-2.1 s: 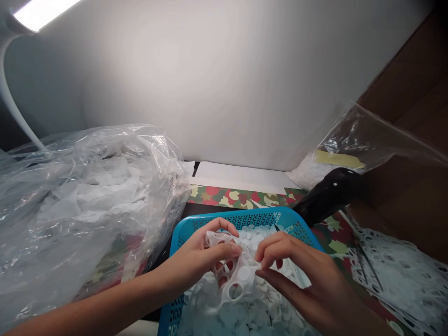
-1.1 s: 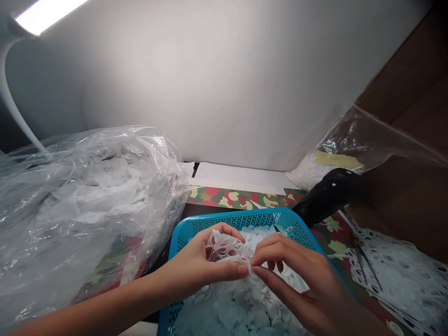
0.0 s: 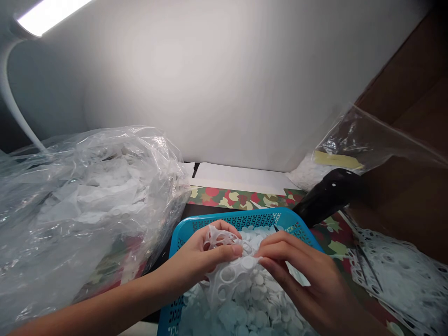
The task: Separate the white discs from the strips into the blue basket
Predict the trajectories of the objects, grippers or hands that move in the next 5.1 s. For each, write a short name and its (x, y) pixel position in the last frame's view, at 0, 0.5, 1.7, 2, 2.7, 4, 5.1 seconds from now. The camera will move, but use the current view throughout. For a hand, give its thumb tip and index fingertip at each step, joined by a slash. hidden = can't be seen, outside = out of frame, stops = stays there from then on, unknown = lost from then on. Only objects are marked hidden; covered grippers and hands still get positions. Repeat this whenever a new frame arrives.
white perforated strip with empty holes: (230, 264) (230, 264) (243, 260) (245, 261) (243, 267) (241, 278) (232, 261)
left hand: (245, 247)/(237, 244) (237, 231)/(237, 240) (239, 231)/(239, 227) (253, 279)/(243, 243) (236, 268)/(234, 267) (247, 250)/(233, 265) (236, 224)/(222, 245)
right hand: (266, 265)/(260, 272) (265, 273)/(251, 272) (266, 258)/(271, 269) (263, 251)/(265, 259) (257, 268)/(259, 275) (277, 313)/(254, 303) (266, 290)/(240, 260)

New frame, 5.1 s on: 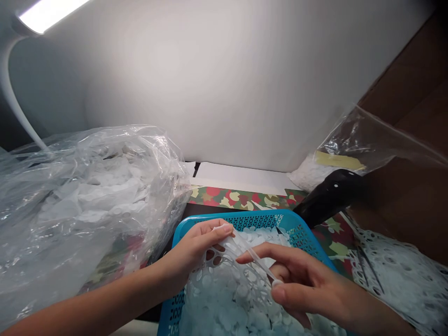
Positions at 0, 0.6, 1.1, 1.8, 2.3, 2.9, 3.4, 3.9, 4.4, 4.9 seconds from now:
white perforated strip with empty holes: (234, 261) (244, 249) (252, 244) (251, 262) (251, 263) (248, 268) (250, 274) (254, 281) (252, 271) (256, 258)
left hand: (238, 224)/(223, 245) (245, 238)/(240, 246) (246, 243)/(244, 251) (247, 242)/(242, 256) (247, 244)/(242, 260) (263, 282)/(248, 275) (259, 291)/(234, 290) (256, 293)/(233, 292) (254, 286)/(241, 275) (254, 267)/(245, 264)
right hand: (268, 291)/(241, 260) (259, 251)/(255, 255) (259, 253)/(271, 270) (255, 286)/(261, 278) (256, 279)/(260, 277) (258, 280)/(265, 285) (268, 288)/(270, 297) (271, 280)/(272, 296) (274, 286)/(280, 288) (271, 257)/(276, 266)

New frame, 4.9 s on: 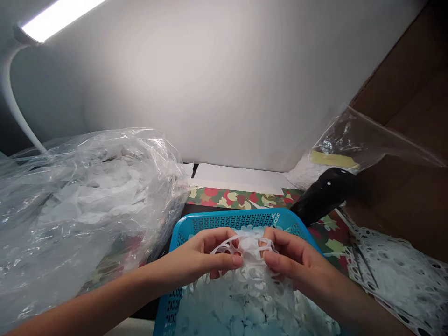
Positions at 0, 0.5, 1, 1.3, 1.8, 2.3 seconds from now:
white perforated strip with empty holes: (250, 254) (246, 247) (258, 245) (276, 241) (287, 243) outside
left hand: (247, 262)/(240, 261) (238, 237)/(239, 243) (243, 248)/(244, 247) (247, 271)/(248, 257) (246, 266)/(241, 259) (242, 242)/(235, 239)
right hand: (263, 252)/(270, 261) (264, 250)/(252, 252) (283, 218)/(290, 240) (323, 206)/(312, 209) (393, 183)/(371, 184) unknown

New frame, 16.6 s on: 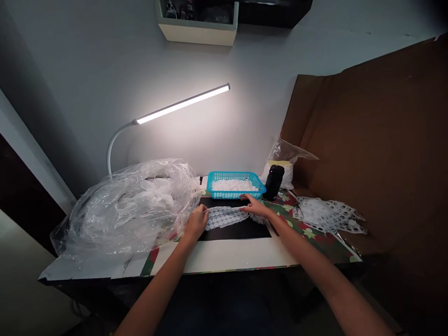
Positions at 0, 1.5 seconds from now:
white strip filled with discs: (227, 216) (235, 208)
right hand: (240, 202)/(238, 199) (264, 192)/(258, 193)

